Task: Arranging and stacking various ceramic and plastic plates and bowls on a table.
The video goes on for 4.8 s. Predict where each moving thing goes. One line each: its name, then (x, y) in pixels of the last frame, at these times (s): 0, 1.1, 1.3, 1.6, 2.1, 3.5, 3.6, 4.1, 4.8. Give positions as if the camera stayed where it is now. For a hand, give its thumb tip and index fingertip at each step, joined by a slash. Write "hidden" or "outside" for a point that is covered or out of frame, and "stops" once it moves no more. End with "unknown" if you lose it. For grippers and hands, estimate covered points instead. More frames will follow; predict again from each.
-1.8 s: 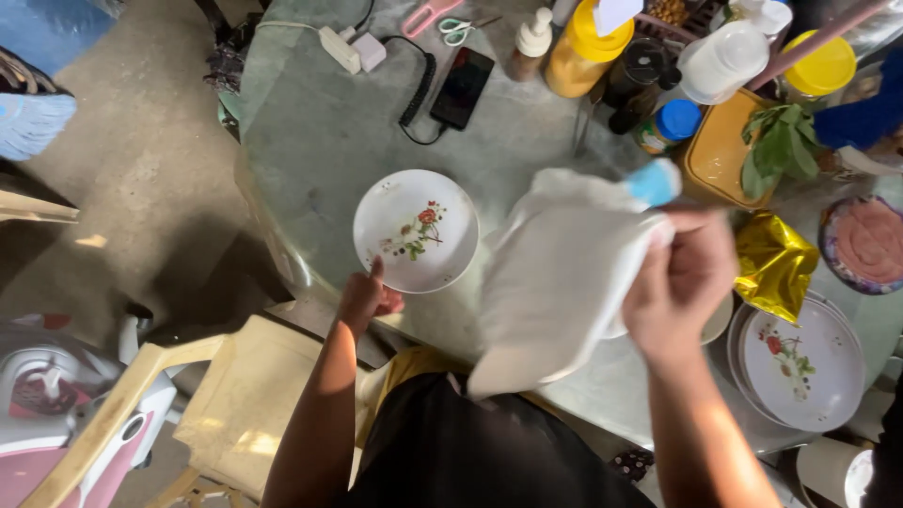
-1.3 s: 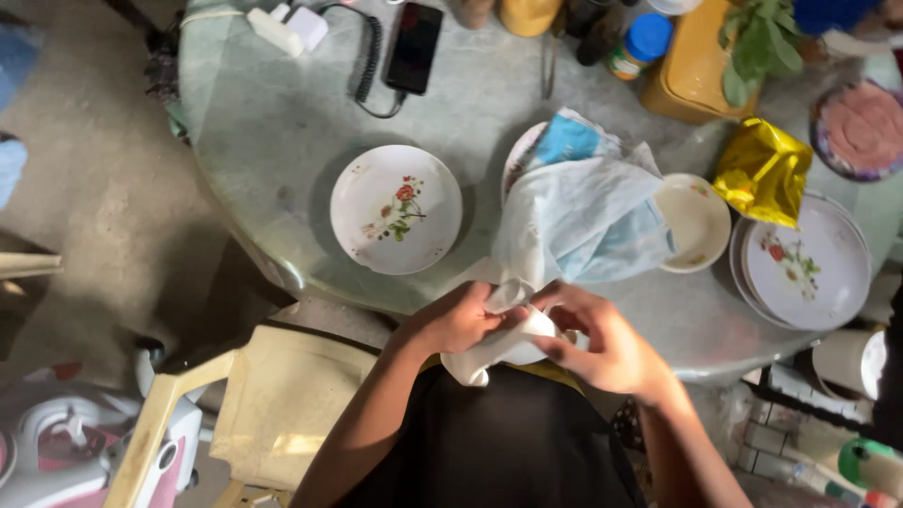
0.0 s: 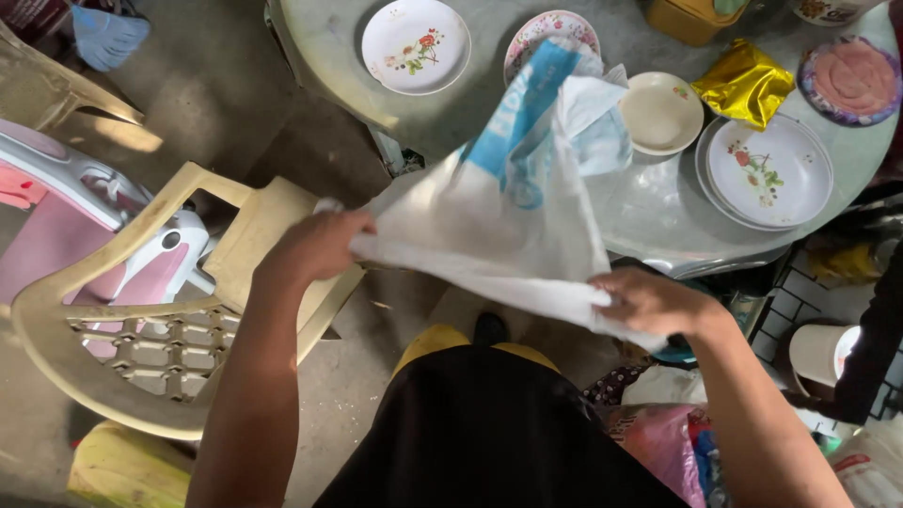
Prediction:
white cloth with blue print: (508, 219) (390, 293) (377, 295) (364, 309) (453, 272) (388, 130) (361, 118) (373, 109) (209, 139)
left hand: (354, 253)/(366, 234) (213, 224)/(199, 236) (273, 205)/(284, 211) (386, 233)/(375, 192) (471, 215)/(491, 193) (292, 36)/(296, 24) (254, 23)/(259, 13) (245, 27)/(255, 20) (53, 36)/(38, 41)
right hand: (593, 314)/(577, 295) (606, 255)/(605, 234) (505, 295)/(486, 288) (441, 338)/(410, 322) (475, 260)/(467, 242) (531, 163)/(544, 148) (514, 150)/(525, 135) (483, 95)/(498, 91) (460, 166)/(462, 185)

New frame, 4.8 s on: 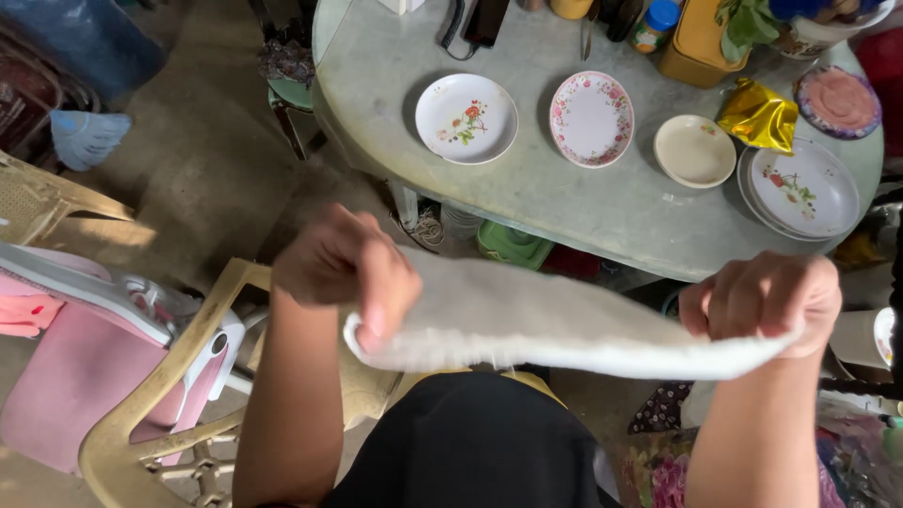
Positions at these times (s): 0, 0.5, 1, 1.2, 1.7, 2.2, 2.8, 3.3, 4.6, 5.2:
white cloth with blue print: (543, 317) (498, 277) (614, 250) (620, 225) (642, 226) (560, 231) (537, 200) (511, 259) (678, 232) (654, 245)
left hand: (395, 257)/(385, 265) (599, 174)/(597, 189) (683, 147)/(654, 103) (662, 119)/(637, 96) (621, 179)/(635, 167) (562, 173)/(560, 168) (514, 243)/(509, 236) (493, 271)/(484, 244) (667, 173)/(646, 160) (618, 246)/(625, 233)
right hand: (777, 301)/(776, 315) (608, 195)/(609, 192) (695, 164)/(678, 151) (709, 134)/(712, 143) (690, 181)/(680, 127) (576, 257)/(544, 232) (583, 165)/(528, 177) (538, 242)/(528, 233) (740, 171)/(742, 160) (691, 260)/(685, 246)

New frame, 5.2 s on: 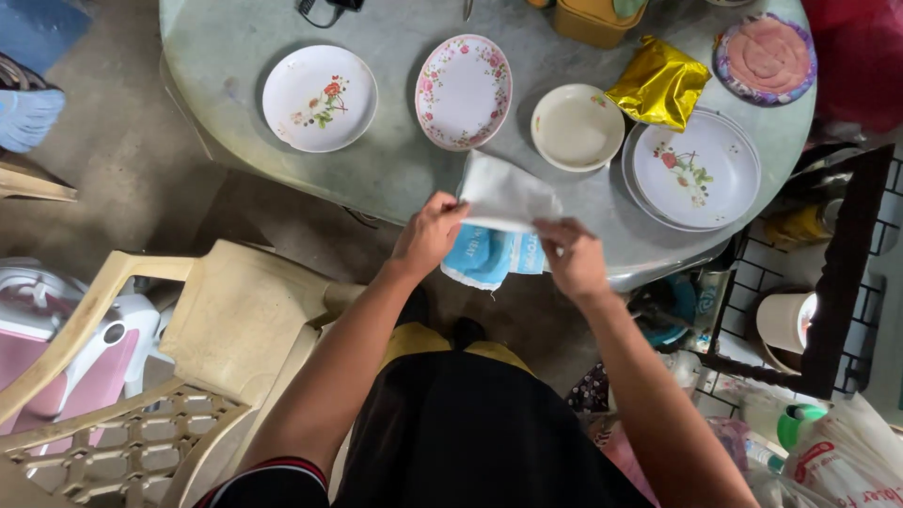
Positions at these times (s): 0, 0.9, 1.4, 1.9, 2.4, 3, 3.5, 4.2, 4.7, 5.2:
white cloth with blue print: (501, 219) (485, 241) (496, 224) (506, 217) (495, 247) (563, 183) (534, 185) (567, 168) (495, 159) (430, 161)
gold foil bag: (659, 83) (659, 83) (659, 83) (659, 83) (659, 83) (641, 96) (658, 48) (688, 19) stops
left hand: (461, 219)/(469, 204) (472, 233)/(459, 205) (480, 205)/(486, 194) (492, 223)/(497, 202) (478, 246)/(479, 227) (552, 163)/(551, 165) (521, 170)/(518, 172) (550, 154)/(555, 145) (506, 134)/(487, 125) (430, 121)/(418, 119)
right hand: (542, 237)/(535, 221) (502, 244)/(516, 203) (520, 219)/(524, 205) (506, 240)/(517, 228) (503, 244)/(507, 227) (604, 159)/(615, 135) (687, 40)/(686, 33) (573, 158)/(563, 156) (502, 162)/(493, 154) (471, 137)/(428, 133)

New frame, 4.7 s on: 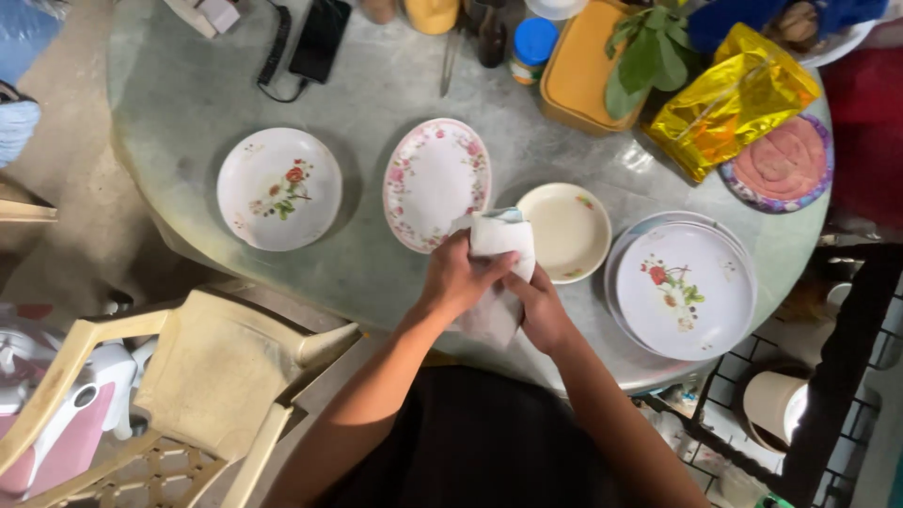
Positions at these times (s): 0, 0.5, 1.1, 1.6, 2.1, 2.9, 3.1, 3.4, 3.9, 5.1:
white cloth with blue print: (499, 271) (429, 273) (396, 285) (355, 140) (455, 275) (536, 293) (554, 226) (428, 264) (445, 310) (412, 70)
round white plate with rose print: (279, 189) (279, 189) (312, 186) (299, 204) (321, 221) (428, 273) (441, 271) (402, 222) (265, 158) (293, 188)
left hand: (512, 254)/(491, 233) (422, 236)/(410, 221) (271, 209)/(267, 220) (247, 193)/(273, 189) (245, 224)/(259, 210) (357, 263)/(368, 249) (374, 261)/(387, 250) (331, 238)/(354, 238) (194, 169)/(222, 161) (223, 199)/(243, 197)
right hand: (507, 272)/(498, 251) (471, 248)/(422, 230) (400, 263)/(407, 256) (304, 188)/(317, 126) (458, 281)/(452, 269) (546, 300)/(553, 280) (549, 274)/(564, 242) (417, 339)/(384, 292) (461, 274)/(465, 272) (381, 169)/(361, 180)

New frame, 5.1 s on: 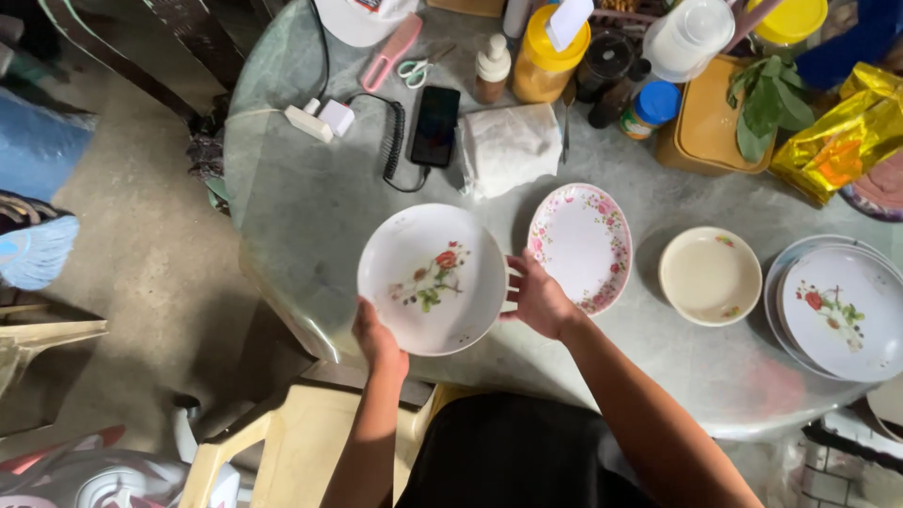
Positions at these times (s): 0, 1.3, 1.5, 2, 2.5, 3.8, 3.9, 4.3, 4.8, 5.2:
round white plate with rose print: (432, 278) (833, 321) (838, 317) (856, 315) stops
oval plate with pink floral rim: (580, 248) (580, 248) (580, 248) (580, 248) (605, 255) (448, 271) (448, 271) (448, 271) hidden hidden
oval plate with pink floral rim: hidden hidden hidden hidden hidden (571, 258) (538, 264) (449, 280) (442, 273) (442, 273)
shallow cream bowl: (710, 275) (710, 275) (710, 275) (710, 275) (710, 275) (710, 275) (710, 275) (710, 275) (710, 275) (733, 280)
left hand: (364, 300)/(370, 292) (775, 319)/(761, 340) (784, 321)/(765, 339) (655, 311)/(648, 325) (561, 297)/(543, 306) (484, 308)/(484, 330) (500, 311)/(496, 326) (431, 329)/(431, 328) (436, 320)/(435, 353) (645, 321)/(619, 350)
right hand: (528, 250)/(495, 259) (887, 371)/(860, 373) (895, 377)/(864, 382) (704, 342)/(690, 350) (614, 303)/(619, 321) (568, 314)/(557, 326) (545, 324)/(534, 339) (467, 340)/(465, 360) (634, 332)/(613, 349) (718, 320)/(708, 337)

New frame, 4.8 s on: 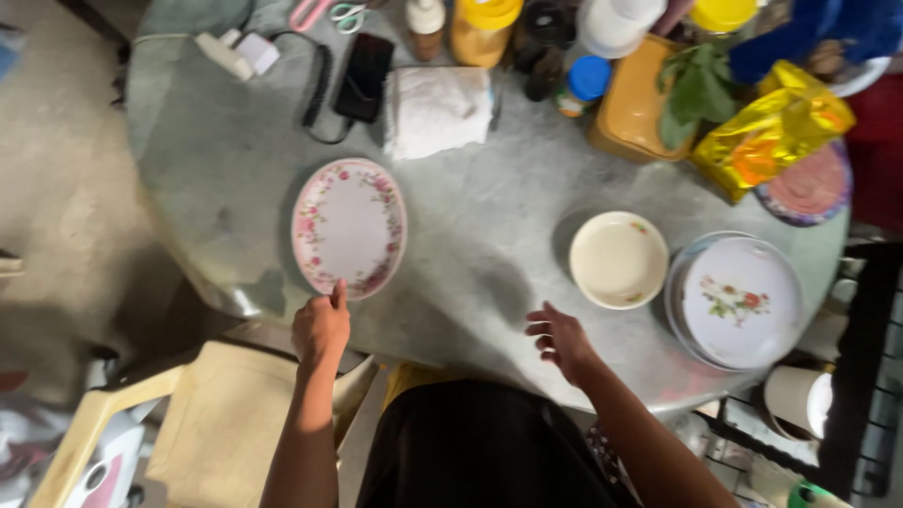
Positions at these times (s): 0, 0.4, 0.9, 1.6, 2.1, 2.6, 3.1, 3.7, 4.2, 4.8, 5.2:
round white plate with rose print: (741, 302) (741, 302) (741, 302) (741, 302) (741, 302) (741, 302) (741, 302) (738, 302) (688, 275) (596, 258) (547, 231)
round white plate with rose print: (773, 247) (773, 247) (773, 247) (773, 247) (773, 247) (773, 247) (773, 247) (773, 247) (773, 247) (747, 307) (606, 258)
shallow cream bowl: (618, 260) (639, 258) (639, 271) (495, 232) (439, 231) hidden hidden hidden hidden hidden hidden
shallow cream bowl: hidden hidden (683, 260) (634, 260) (491, 233) (471, 234) (482, 232) stops
left hand: (347, 280)/(347, 314) (554, 294)/(529, 322) (592, 275)/(579, 300) (467, 254)/(471, 283) (441, 282)/(447, 325) (456, 286)/(454, 318) (658, 306)/(657, 309) (685, 308)/(666, 319) (626, 300)/(615, 319) (543, 277)/(533, 293) (508, 276)/(497, 292)
right hand: (544, 305)/(525, 321) (630, 299)/(619, 315) (639, 306)/(618, 321) (624, 298)/(609, 302) (498, 275)/(487, 288) (465, 289)/(456, 310) (545, 379)/(536, 381) (716, 405)/(698, 405) (717, 348)/(686, 350) (708, 352)/(705, 361) (604, 315)/(599, 330)

